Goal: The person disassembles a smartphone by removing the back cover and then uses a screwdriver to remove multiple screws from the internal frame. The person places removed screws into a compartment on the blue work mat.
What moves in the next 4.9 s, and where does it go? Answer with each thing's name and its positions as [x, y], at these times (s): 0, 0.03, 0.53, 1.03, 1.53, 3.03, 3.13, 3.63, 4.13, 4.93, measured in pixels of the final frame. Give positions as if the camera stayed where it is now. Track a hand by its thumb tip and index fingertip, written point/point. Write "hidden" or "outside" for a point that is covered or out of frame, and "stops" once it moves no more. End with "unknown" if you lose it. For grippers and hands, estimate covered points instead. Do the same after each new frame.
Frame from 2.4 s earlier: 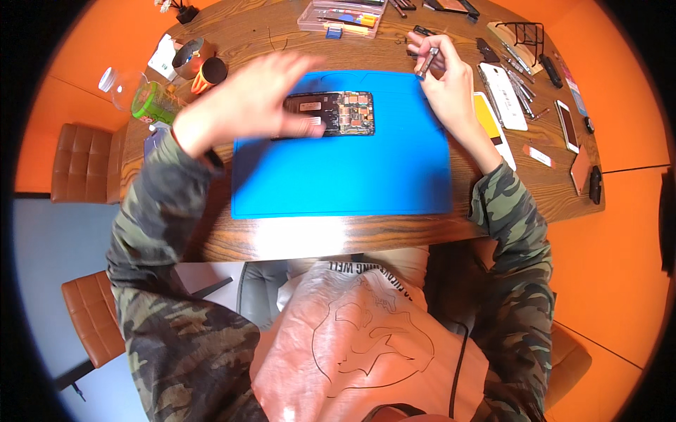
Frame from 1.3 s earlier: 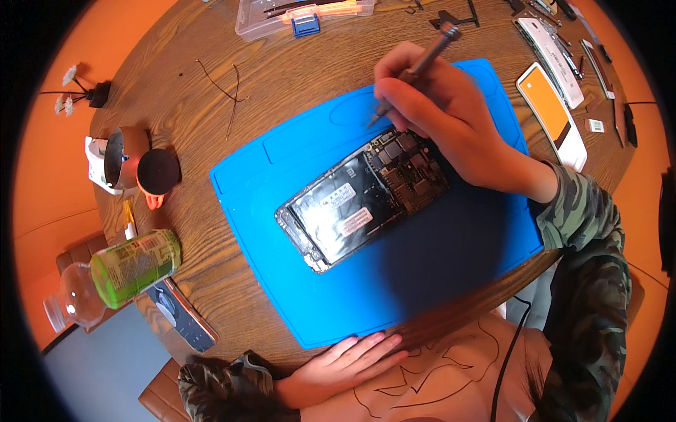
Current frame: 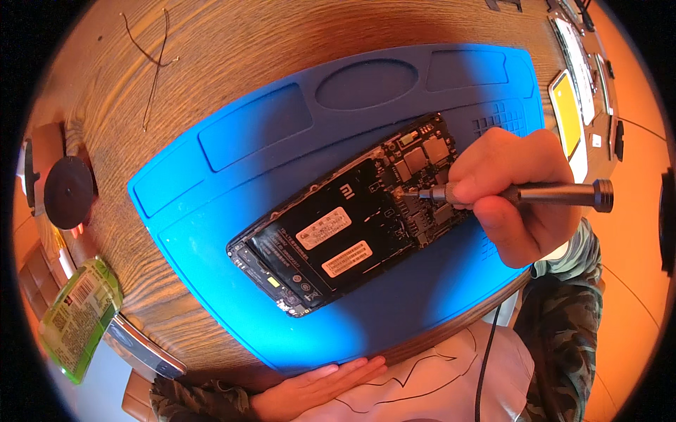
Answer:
metal precision screwdriver: [512, 194] [511, 193] [506, 202] [509, 222] [518, 207] [523, 191] [524, 184] [530, 179] [524, 212] [526, 213]
tiny screw: [402, 192] [402, 192] [402, 192] [402, 192] [402, 192] [402, 192] [402, 192] [423, 192] stops
right hand: [464, 225]/[461, 187] [465, 227]/[461, 189] [471, 229]/[470, 190] [498, 227]/[485, 207] [508, 212]/[517, 182] [513, 201]/[524, 133] [515, 201]/[527, 141] [527, 198]/[546, 145] [513, 214]/[509, 188] [502, 201]/[506, 185]

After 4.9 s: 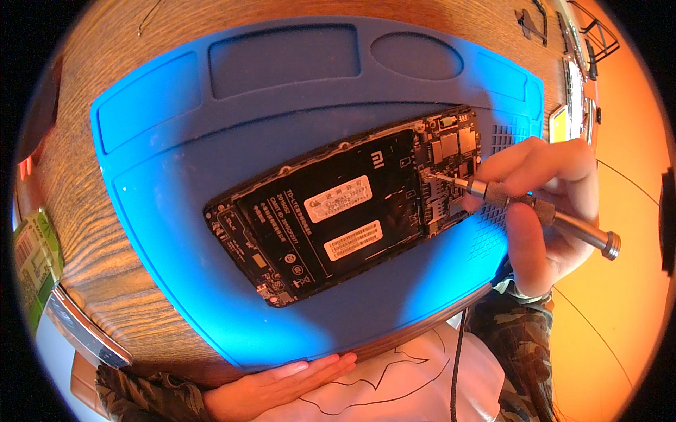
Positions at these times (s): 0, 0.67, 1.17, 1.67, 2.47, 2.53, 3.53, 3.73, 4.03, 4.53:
metal precision screwdriver: [526, 207] [535, 198] [531, 205] [531, 198] [527, 204] [528, 205] [538, 196] [536, 195] [536, 196] [563, 164]
tiny screw: [430, 174] [435, 175] [436, 175] [438, 181] [440, 178] [439, 178] [445, 179] [442, 177] [442, 178] [488, 132]
right hand: [504, 194]/[511, 179] [518, 210]/[540, 189] [538, 218]/[567, 179] [517, 205]/[552, 189] [539, 215]/[516, 189] [535, 216]/[514, 190] [551, 202]/[540, 176] [547, 204]/[538, 175] [553, 207]/[540, 174] [600, 186]/[574, 143]

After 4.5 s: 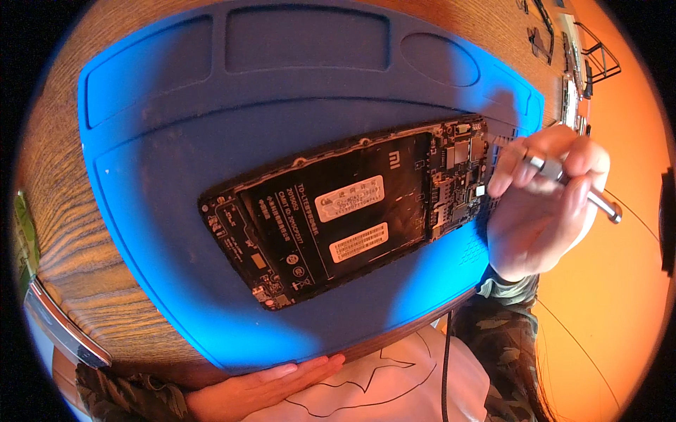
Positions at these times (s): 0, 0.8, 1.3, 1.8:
metal precision screwdriver: [560, 174] [552, 118] [562, 177] [555, 159]
tiny screw: [489, 137] [461, 85] stops
right hand: [594, 198]/[572, 155] [571, 120]/[545, 97] [572, 178]/[540, 160] [560, 153]/[529, 128]

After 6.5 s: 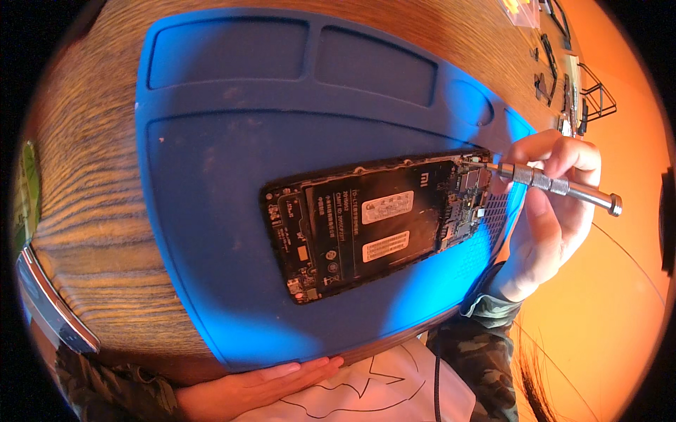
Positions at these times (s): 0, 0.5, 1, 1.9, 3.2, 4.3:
metal precision screwdriver: [544, 181] [539, 187] [542, 152] [542, 208] [544, 247] [496, 276]
tiny screw: [465, 162] [457, 160] [475, 118] [442, 112] stops
right hand: [524, 187]/[554, 152] [511, 189]/[526, 167] [535, 139]/[534, 129] [520, 198]/[522, 185] [559, 259]/[530, 234] [452, 265]/[470, 264]

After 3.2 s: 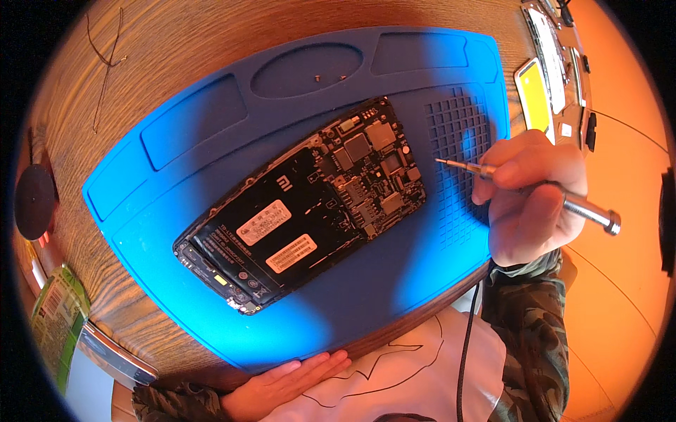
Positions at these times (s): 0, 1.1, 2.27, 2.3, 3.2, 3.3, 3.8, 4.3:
metal precision screwdriver: [530, 188] [489, 236] [518, 223] [520, 222] [509, 227] [503, 231] stops
tiny screw: hidden [402, 219] [439, 201] [439, 202] [420, 214] stops
left hand: [294, 373]/[336, 361] [291, 374]/[327, 359] [307, 371]/[351, 355] [306, 371]/[351, 355] [300, 373]/[344, 359] stops
right hand: [556, 202]/[509, 172] [427, 235]/[447, 230] [487, 246]/[481, 224] [494, 250]/[486, 226] [485, 242]/[499, 223] [480, 244]/[500, 224] [491, 271]/[497, 219] [488, 269]/[494, 234]

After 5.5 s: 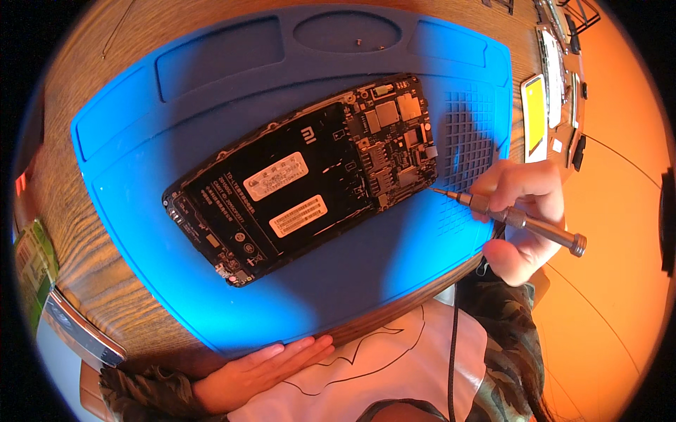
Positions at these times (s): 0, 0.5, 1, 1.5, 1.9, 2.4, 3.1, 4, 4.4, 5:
metal precision screwdriver: [510, 216] [506, 222] [534, 201] [474, 96] [485, 100] [482, 240] [473, 234] [484, 222] [471, 237] [481, 219]
tiny screw: [430, 189] [430, 188] [461, 167] [392, 39] stops
right hand: [469, 237]/[500, 196] [475, 232]/[501, 190] [514, 206]/[529, 168] [456, 108]/[460, 73] [473, 108]/[473, 76] [435, 260]/[444, 235] [415, 250]/[434, 223] [418, 234]/[431, 207] [420, 263]/[430, 238] [430, 249]/[451, 201]

